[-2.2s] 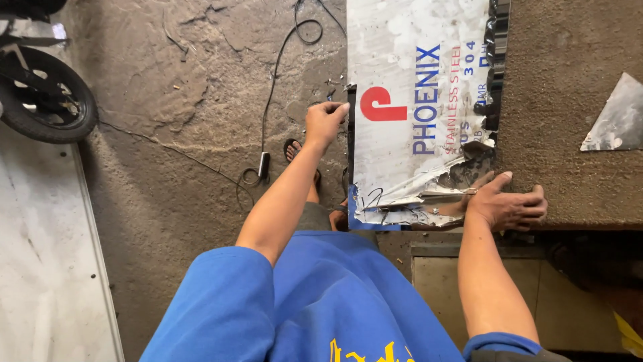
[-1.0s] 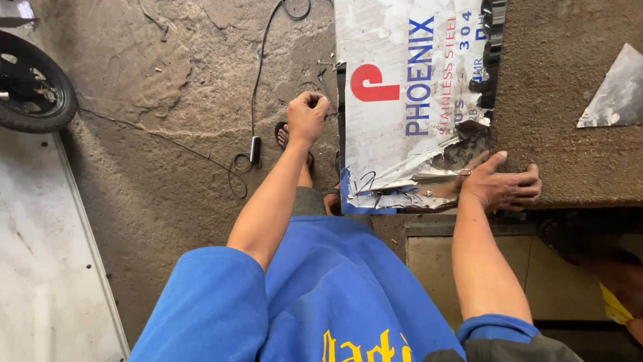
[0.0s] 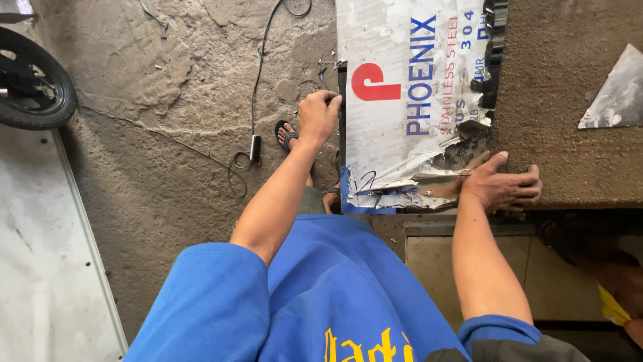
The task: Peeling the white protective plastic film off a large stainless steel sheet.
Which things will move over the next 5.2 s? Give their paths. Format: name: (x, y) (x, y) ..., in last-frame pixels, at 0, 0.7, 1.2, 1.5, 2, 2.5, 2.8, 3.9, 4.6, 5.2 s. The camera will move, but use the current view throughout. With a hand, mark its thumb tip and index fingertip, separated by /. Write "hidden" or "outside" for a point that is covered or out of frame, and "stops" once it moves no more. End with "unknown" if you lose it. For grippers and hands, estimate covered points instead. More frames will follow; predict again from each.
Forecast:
stainless steel sheet with white printed film: (416, 88) outside outside (424, 3) (417, 85) (417, 89) (417, 91) (414, 94) (416, 90) outside
left hand: (338, 96)/(337, 97) (351, 81)/(357, 82) (342, 93)/(346, 92) (338, 96)/(333, 97) (338, 99)/(338, 97) (334, 101)/(332, 104) (329, 105)/(331, 108) (336, 109)/(331, 114) (337, 103)/(335, 110) (335, 109)/(338, 104)

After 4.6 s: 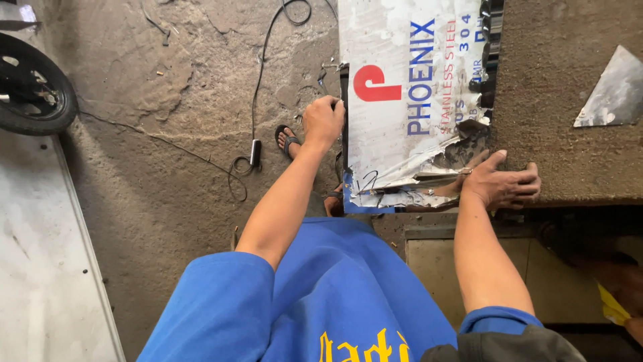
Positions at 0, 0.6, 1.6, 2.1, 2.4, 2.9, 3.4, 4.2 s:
stainless steel sheet with white printed film: (417, 88) outside outside outside outside (412, 4) (406, 43) (406, 36)
left hand: (339, 102)/(338, 109) (339, 108)/(341, 104) (344, 68)/(345, 57) (356, 60)/(355, 64) (361, 58)/(359, 63) (336, 66)/(335, 65) (331, 58)/(326, 48) (344, 40)/(336, 12)

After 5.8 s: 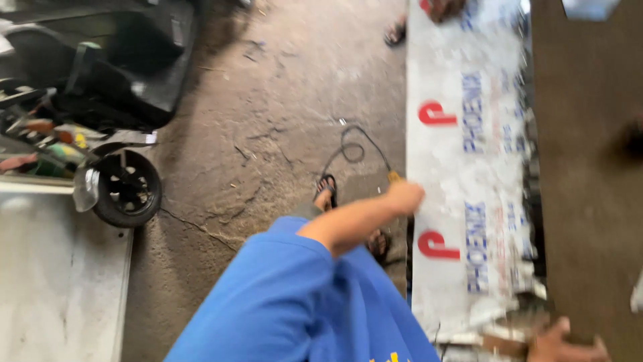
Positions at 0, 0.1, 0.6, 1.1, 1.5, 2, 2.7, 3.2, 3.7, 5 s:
stainless steel sheet with white printed film: (470, 171) (470, 187) (469, 209) (473, 212) (472, 212) (470, 160) (471, 196) (470, 209) (470, 214) (467, 236)
left hand: (412, 202)/(410, 206) (403, 183)/(399, 181) (398, 198)/(397, 205) (405, 220)/(404, 222) (403, 222)/(404, 224) (412, 217)/(407, 216) (382, 212)/(374, 209) (405, 219)/(403, 221) (404, 223)/(404, 225) (397, 220)/(399, 226)

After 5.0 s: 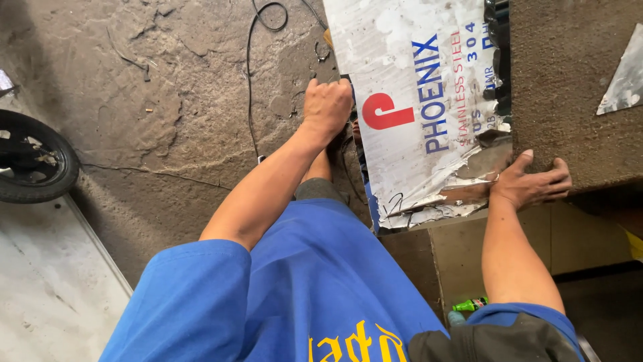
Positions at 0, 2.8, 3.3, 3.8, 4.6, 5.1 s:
stainless steel sheet with white printed film: (424, 85) outside outside outside (435, 40) (434, 26)
left hand: (337, 92)/(341, 100) (355, 64)/(347, 67) (359, 72)/(351, 63) (356, 60)/(349, 62) (346, 61)/(345, 56) (357, 64)/(348, 61)

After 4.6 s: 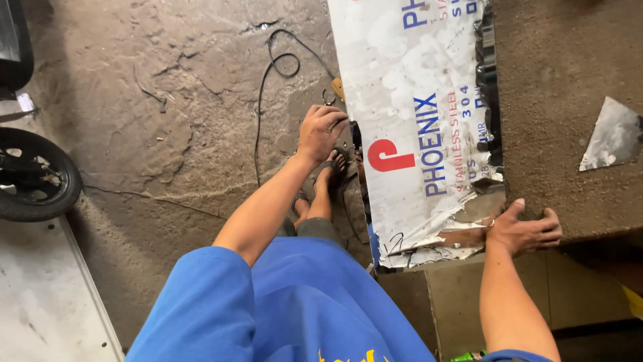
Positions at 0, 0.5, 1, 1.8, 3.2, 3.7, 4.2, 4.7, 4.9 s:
stainless steel sheet with white printed film: (424, 109) (423, 97) (422, 105) (422, 125) (421, 117) (422, 124) (424, 131) stops

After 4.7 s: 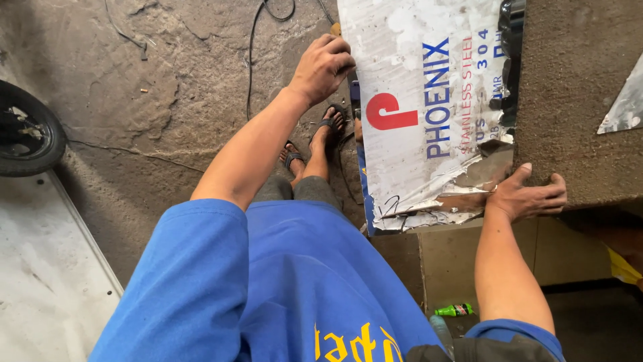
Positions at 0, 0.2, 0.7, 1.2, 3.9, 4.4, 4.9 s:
stainless steel sheet with white printed film: (434, 88) (434, 88) (432, 91) (432, 90) outside outside outside
left hand: (355, 68)/(351, 65) (357, 68)/(353, 64) (344, 67)/(342, 60) (347, 74)/(347, 66) (361, 66)/(355, 61) (353, 64)/(355, 59) (343, 55)/(349, 51)

